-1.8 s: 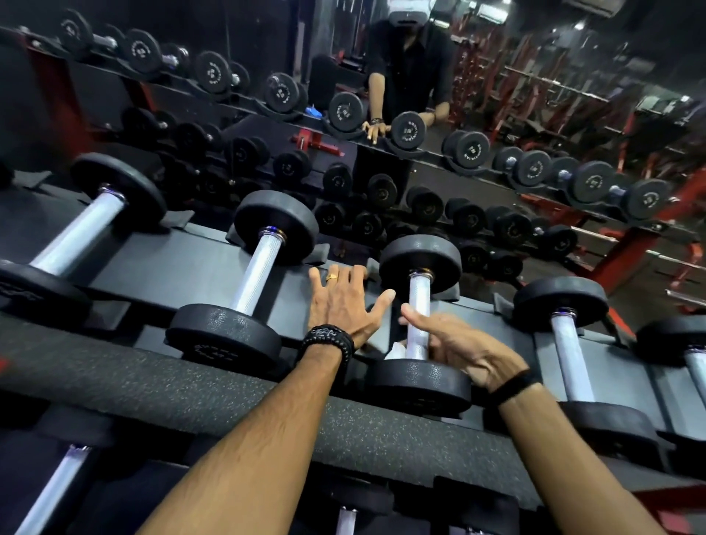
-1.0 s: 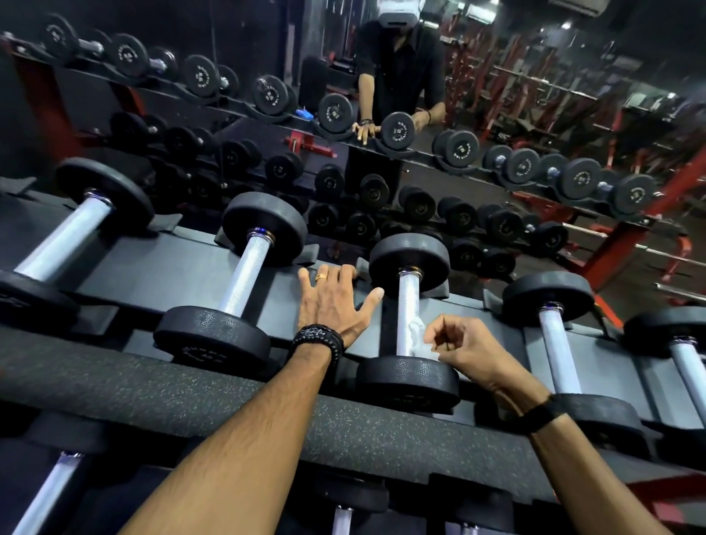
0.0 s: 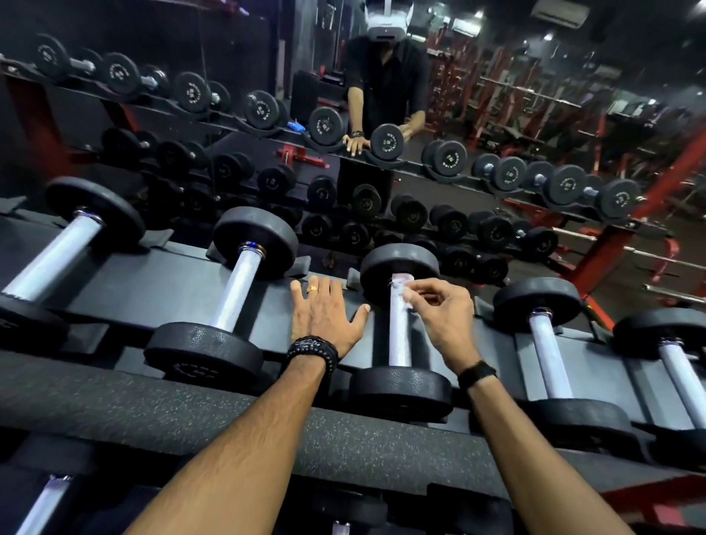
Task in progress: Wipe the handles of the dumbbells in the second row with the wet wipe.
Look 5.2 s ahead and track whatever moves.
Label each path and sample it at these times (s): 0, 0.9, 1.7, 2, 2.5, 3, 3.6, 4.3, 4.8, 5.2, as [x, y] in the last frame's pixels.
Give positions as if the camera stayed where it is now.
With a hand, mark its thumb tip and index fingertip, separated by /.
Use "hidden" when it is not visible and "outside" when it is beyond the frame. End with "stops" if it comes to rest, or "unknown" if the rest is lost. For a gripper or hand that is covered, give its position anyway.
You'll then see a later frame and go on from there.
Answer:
white wet wipe: [402, 288] [401, 315] [389, 310] [381, 342] [401, 287] [419, 294] [398, 297] [389, 288] [417, 303] [407, 286]
right hand: [402, 293]/[404, 290] [417, 332]/[401, 317] [367, 293]/[377, 300] [382, 360]/[384, 347] [406, 277]/[422, 295] [417, 306]/[418, 310] [396, 303]/[390, 294] [378, 280]/[410, 302] [409, 323]/[404, 325] [430, 272]/[423, 289]

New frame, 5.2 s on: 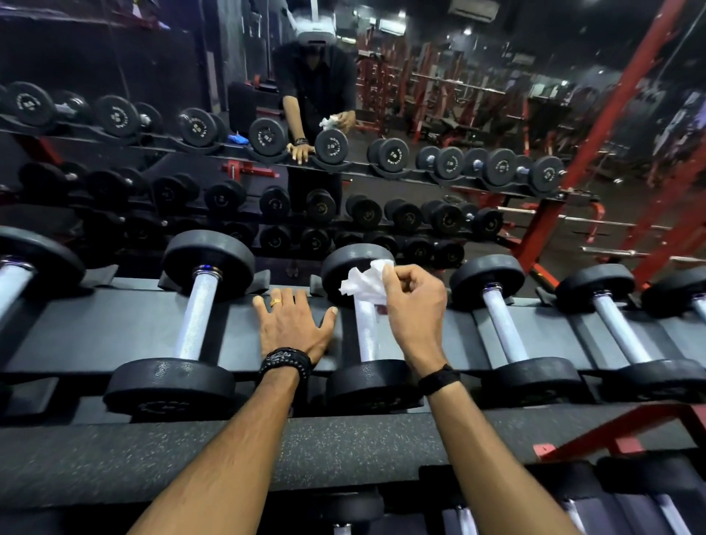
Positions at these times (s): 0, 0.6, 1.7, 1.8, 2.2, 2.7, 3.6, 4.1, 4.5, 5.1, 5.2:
white wet wipe: [366, 283] [384, 304] [597, 348] [590, 339] [537, 320] [543, 318] [524, 347] [520, 350] [503, 350] [500, 354] [499, 355]
left hand: [332, 306]/[303, 304] [329, 321]/[309, 307] [463, 378]/[458, 363] [455, 382]/[458, 358] [456, 363]/[455, 354] [496, 330]/[439, 302] [493, 332]/[444, 297] [487, 323]/[441, 298] stops
right hand: [385, 267]/[382, 284] [394, 290]/[395, 296] [588, 339]/[597, 330] [581, 335]/[590, 326] [535, 307]/[539, 321] [544, 308]/[549, 326] [521, 355]/[532, 353] [526, 363]/[535, 355] [521, 363]/[515, 359] [522, 355]/[515, 361] [524, 353]/[517, 358]

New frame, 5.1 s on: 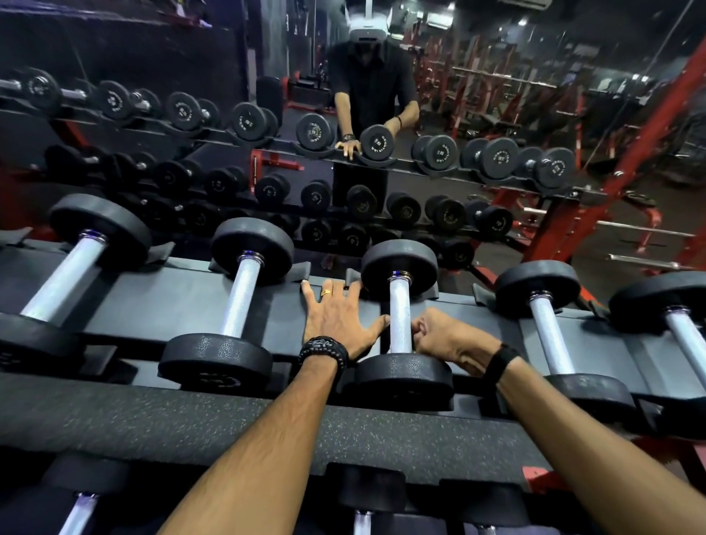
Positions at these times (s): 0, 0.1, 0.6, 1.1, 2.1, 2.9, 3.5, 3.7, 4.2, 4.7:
white wet wipe: [384, 348] [383, 348] [378, 351] [395, 342] [407, 338] [395, 297] [381, 325] [387, 338] [392, 309] [394, 325]
left hand: [388, 312]/[357, 286] [388, 312]/[357, 285] [386, 311]/[357, 285] [374, 305]/[356, 283] stops
right hand: [417, 352]/[407, 358] [417, 350]/[408, 354] [401, 304]/[389, 334] [380, 313]/[370, 331] [406, 343]/[413, 342] [414, 309]/[399, 310] [367, 328]/[372, 330] [381, 353]/[373, 343] [395, 309]/[410, 290] [401, 329]/[402, 328]

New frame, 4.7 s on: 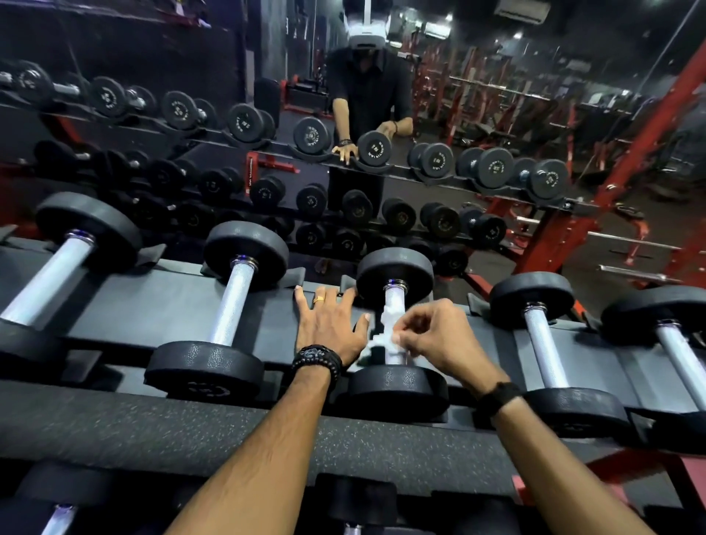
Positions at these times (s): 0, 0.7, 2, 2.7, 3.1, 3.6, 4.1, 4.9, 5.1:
white wet wipe: [388, 334] [410, 297] [415, 307] [407, 325] [464, 345] [612, 369] [569, 351] [575, 358] [573, 357]
left hand: [367, 311]/[351, 289] [367, 311]/[351, 289] [357, 310]/[353, 291] [362, 314]/[348, 293] [382, 338]/[368, 333] [533, 492]/[467, 432] [494, 350]/[472, 315] [499, 338]/[465, 303] [501, 338]/[480, 304]
right hand: [396, 338]/[397, 338] [408, 311]/[412, 305] [416, 306]/[421, 316] [427, 302]/[424, 320] [490, 335]/[481, 355] [631, 357]/[626, 381] [589, 341]/[583, 347] [594, 345]/[590, 360] [592, 345]/[588, 360]

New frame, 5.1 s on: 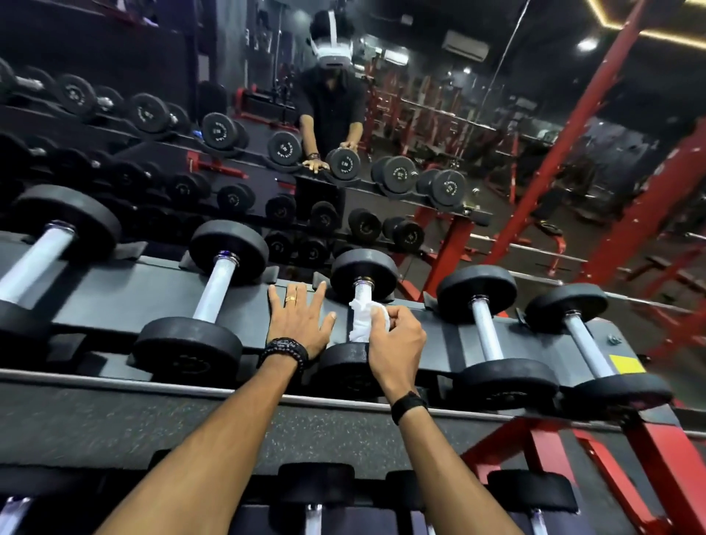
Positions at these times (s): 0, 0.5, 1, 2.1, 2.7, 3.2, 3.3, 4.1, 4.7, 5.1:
white wet wipe: [365, 319] [361, 336] [360, 341] hidden hidden hidden hidden [345, 339] [356, 334] [358, 311]
right hand: [381, 307]/[377, 321] [360, 336]/[383, 342] [351, 347]/[360, 347] [364, 337]/[361, 331] [369, 303]/[357, 332] [373, 291]/[367, 330] [364, 293]/[357, 331] [346, 347]/[347, 336] [364, 339]/[363, 337] [369, 313]/[366, 315]

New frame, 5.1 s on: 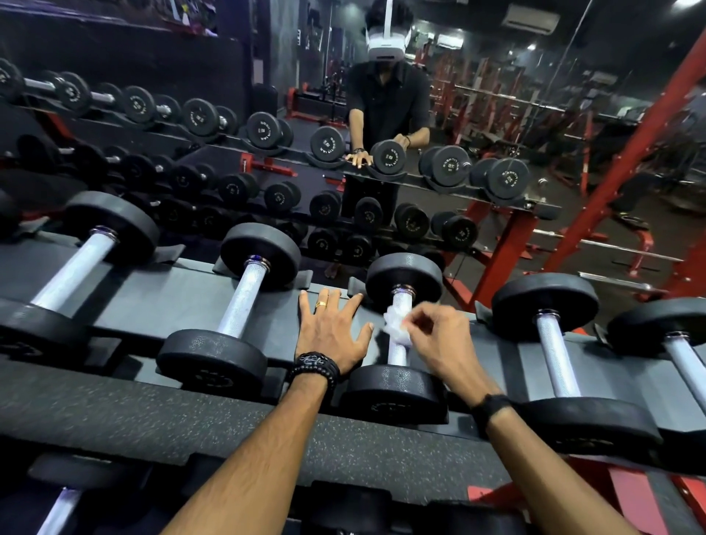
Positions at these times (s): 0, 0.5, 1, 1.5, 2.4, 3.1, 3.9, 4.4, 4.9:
white wet wipe: [397, 325] [415, 333] [412, 347] [385, 341] [392, 334] [405, 301] [400, 290] [421, 305] [415, 300]
right hand: [409, 328]/[405, 331] [414, 352]/[413, 352] [420, 362]/[418, 367] [404, 355]/[395, 349] [382, 332]/[410, 337] [404, 305]/[412, 310] [406, 289]/[411, 295] [417, 298]/[418, 308] [411, 306]/[414, 301]

